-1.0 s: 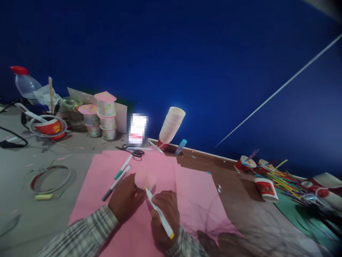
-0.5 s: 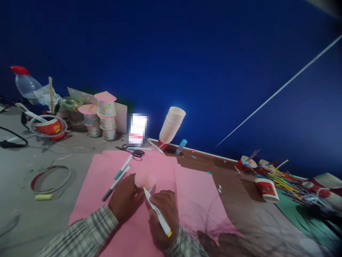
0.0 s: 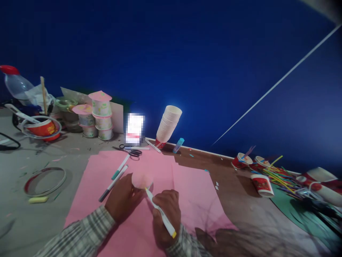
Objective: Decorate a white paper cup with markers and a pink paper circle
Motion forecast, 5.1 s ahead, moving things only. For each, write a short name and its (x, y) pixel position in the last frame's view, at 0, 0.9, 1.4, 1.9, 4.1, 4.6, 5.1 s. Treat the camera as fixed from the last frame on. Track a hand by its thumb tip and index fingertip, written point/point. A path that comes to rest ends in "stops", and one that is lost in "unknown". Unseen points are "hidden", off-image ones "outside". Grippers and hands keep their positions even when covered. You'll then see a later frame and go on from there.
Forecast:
yellow marker with white barrel: (161, 213) (161, 212) (159, 219) (168, 209) hidden (164, 193) (170, 195)
left hand: (141, 190)/(142, 189) (143, 190)/(145, 188) (142, 189)/(143, 188) (144, 188)/(144, 181) (144, 186)/(144, 181) (148, 189)/(147, 182) (148, 187)/(145, 180)
right hand: (154, 208)/(152, 204) (155, 207)/(152, 202) (152, 217)/(151, 206) (165, 213)/(159, 194) unknown

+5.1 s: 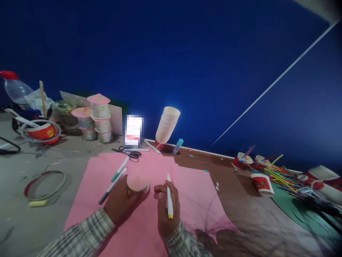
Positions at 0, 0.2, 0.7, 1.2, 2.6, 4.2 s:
yellow marker with white barrel: (169, 196) (168, 197) (172, 199) (174, 222) (175, 209) (165, 204)
yellow marker cap: (129, 193) (126, 191) (118, 188) (139, 210) (140, 210) (142, 214)
left hand: (147, 189)/(144, 181) (142, 187)/(138, 176) (122, 193)/(124, 179) (138, 214)/(147, 200) (139, 209)/(141, 205) (131, 217)/(138, 197)
right hand: (160, 196)/(166, 182) (160, 197)/(164, 184) (165, 198)/(168, 186) (178, 223)/(165, 208) (179, 204)/(167, 205) (168, 199)/(152, 211)

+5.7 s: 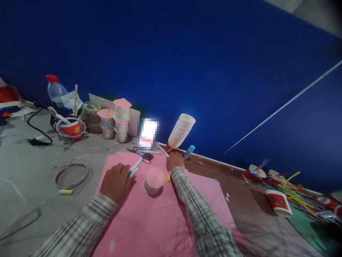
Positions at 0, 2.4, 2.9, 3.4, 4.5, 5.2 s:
white marker: (165, 152) (177, 191) (184, 193) (181, 193) stops
left hand: (135, 177)/(131, 168) (159, 189)/(154, 182) (155, 190)/(152, 190) stops
right hand: (167, 154)/(169, 152) (170, 187)/(172, 179) (182, 191)/(176, 184) (181, 189)/(175, 188) stops

